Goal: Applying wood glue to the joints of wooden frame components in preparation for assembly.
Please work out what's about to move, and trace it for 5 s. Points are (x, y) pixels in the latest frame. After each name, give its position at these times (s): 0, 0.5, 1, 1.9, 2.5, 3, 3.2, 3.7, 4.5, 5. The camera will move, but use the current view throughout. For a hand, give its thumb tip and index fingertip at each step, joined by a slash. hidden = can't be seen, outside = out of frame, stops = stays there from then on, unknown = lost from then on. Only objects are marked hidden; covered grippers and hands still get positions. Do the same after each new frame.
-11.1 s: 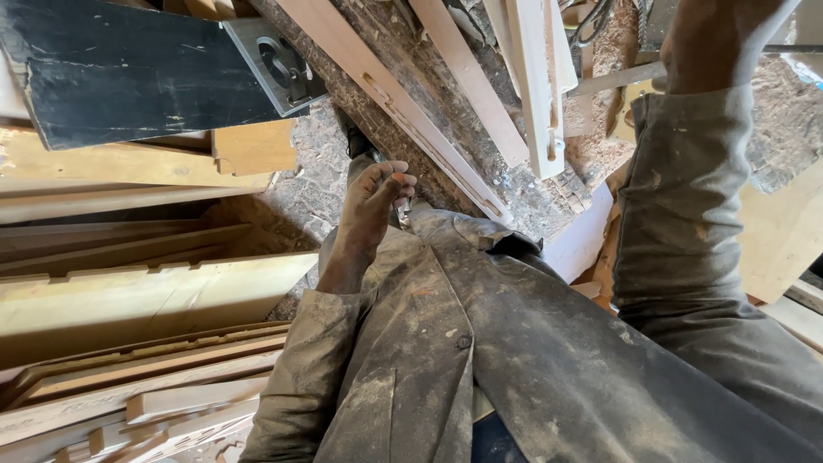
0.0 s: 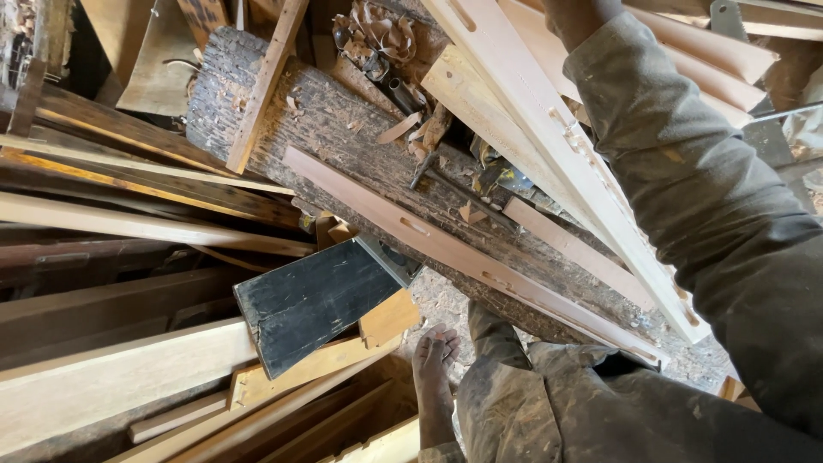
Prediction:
white plastic glue bottle: hidden hidden outside (781, 293) (753, 238) (746, 261) stops
long grooved wooden rail with mortises: (547, 129) (547, 129) (547, 129) (547, 129) (547, 129) (547, 129) (547, 129) (599, 240) (650, 294) (655, 299)
left hand: (438, 336)/(443, 328) (436, 339)/(442, 330) (442, 369)/(450, 361) (582, 420)/(575, 403) (592, 417)/(586, 400) (575, 396)/(570, 382) (594, 395)/(588, 379) (584, 414)/(576, 396) (567, 424)/(561, 405) (536, 442)/(531, 423)

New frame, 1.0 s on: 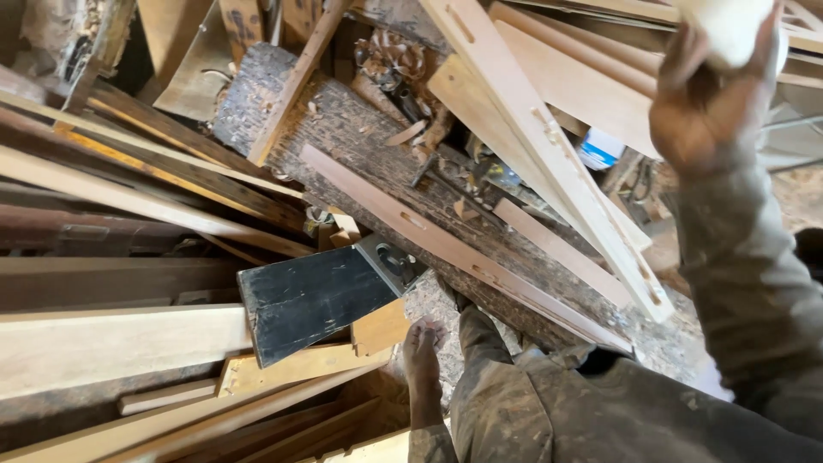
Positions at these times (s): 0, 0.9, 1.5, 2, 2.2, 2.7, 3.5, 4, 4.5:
white plastic glue bottle: (730, 28) (737, 279) (711, 231) (711, 253) stops
long grooved wooden rail with mortises: (534, 122) (534, 122) (534, 122) (534, 122) (534, 122) (577, 229) (616, 263) stops
left hand: (430, 328)/(438, 323) (556, 377)/(550, 365) (566, 376)/(561, 363) (552, 361)/(548, 351) (568, 357)/(563, 346) (558, 373)/(552, 360) (542, 378)/(538, 365) (513, 396)/(510, 383) (548, 387)/(544, 371)
right hand: (796, 44)/(732, 23) (748, 271)/(723, 273) (741, 239)/(713, 244) (676, 333)/(697, 297) (642, 337)/(683, 299) (644, 324)/(664, 296) (674, 341)/(653, 295) (666, 326)/(639, 275) (742, 294)/(717, 268)

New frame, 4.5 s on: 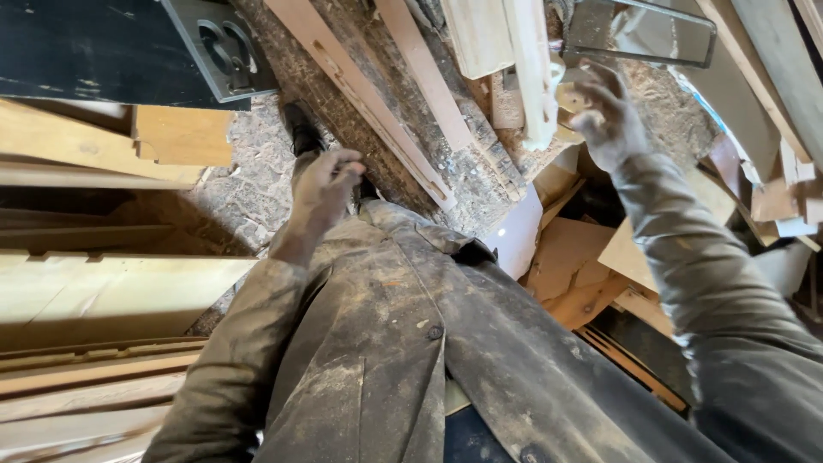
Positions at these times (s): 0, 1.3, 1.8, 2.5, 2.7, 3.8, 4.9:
long grooved wooden rail with mortises: (530, 54) (510, 59) (485, 64) (490, 79) (493, 90) (456, 10) outside
left hand: (360, 162)/(361, 156) (496, 66)/(521, 84) (487, 64)/(502, 81) (490, 61)/(512, 87) (482, 59)/(517, 91) (429, 49)/(478, 87) (362, 55)/(415, 96)
right hand: (577, 110)/(565, 90) (546, 190)/(571, 148) (539, 209)/(538, 159) (528, 206)/(527, 151) (520, 206)/(524, 155) (573, 62)/(542, 40) outside

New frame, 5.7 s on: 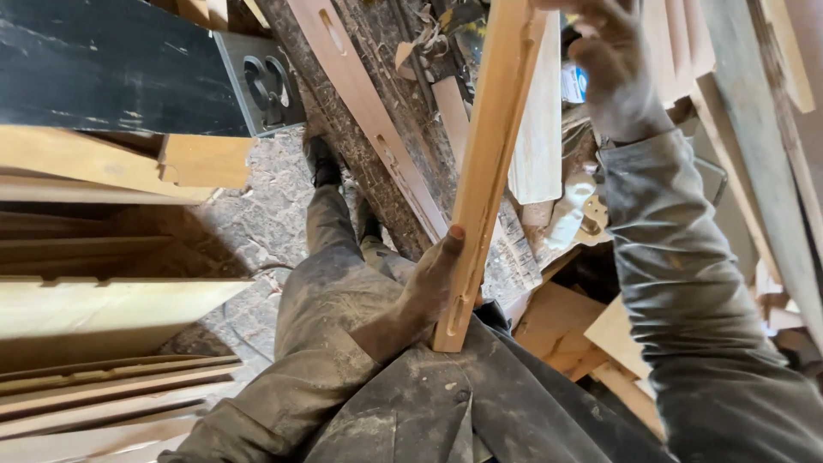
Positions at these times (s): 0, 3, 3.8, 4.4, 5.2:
long grooved wooden rail with mortises: (502, 109) (511, 16) (512, 25) (509, 26) (556, 40)
left hand: (458, 230)/(484, 255) (442, 219)/(458, 252) (443, 222)/(465, 251) (439, 213)/(460, 243) (506, 242)/(496, 232)

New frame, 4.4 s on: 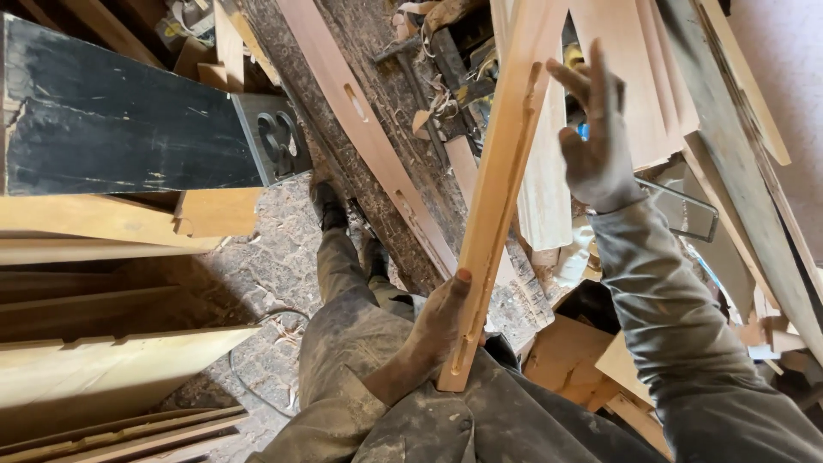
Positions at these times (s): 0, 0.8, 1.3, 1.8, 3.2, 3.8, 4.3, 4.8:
long grooved wooden rail with mortises: (519, 109) (558, 115) (603, 167) (612, 172) (589, 187) (624, 240) (580, 193) (566, 170)
left hand: (466, 273)/(484, 297) (526, 294)/(512, 280) (646, 180)/(637, 84) (672, 143)/(643, 53) (601, 376)/(622, 313) (373, 328)/(358, 321) (323, 377)/(313, 398) (327, 363)/(318, 360)
right hand: (567, 124)/(596, 50) (502, 341)/(510, 292) (544, 369)/(588, 324) (555, 366)/(601, 326) (568, 364)/(612, 325) (637, 328)/(676, 332) (614, 320)/(621, 313) (601, 311)/(608, 309)

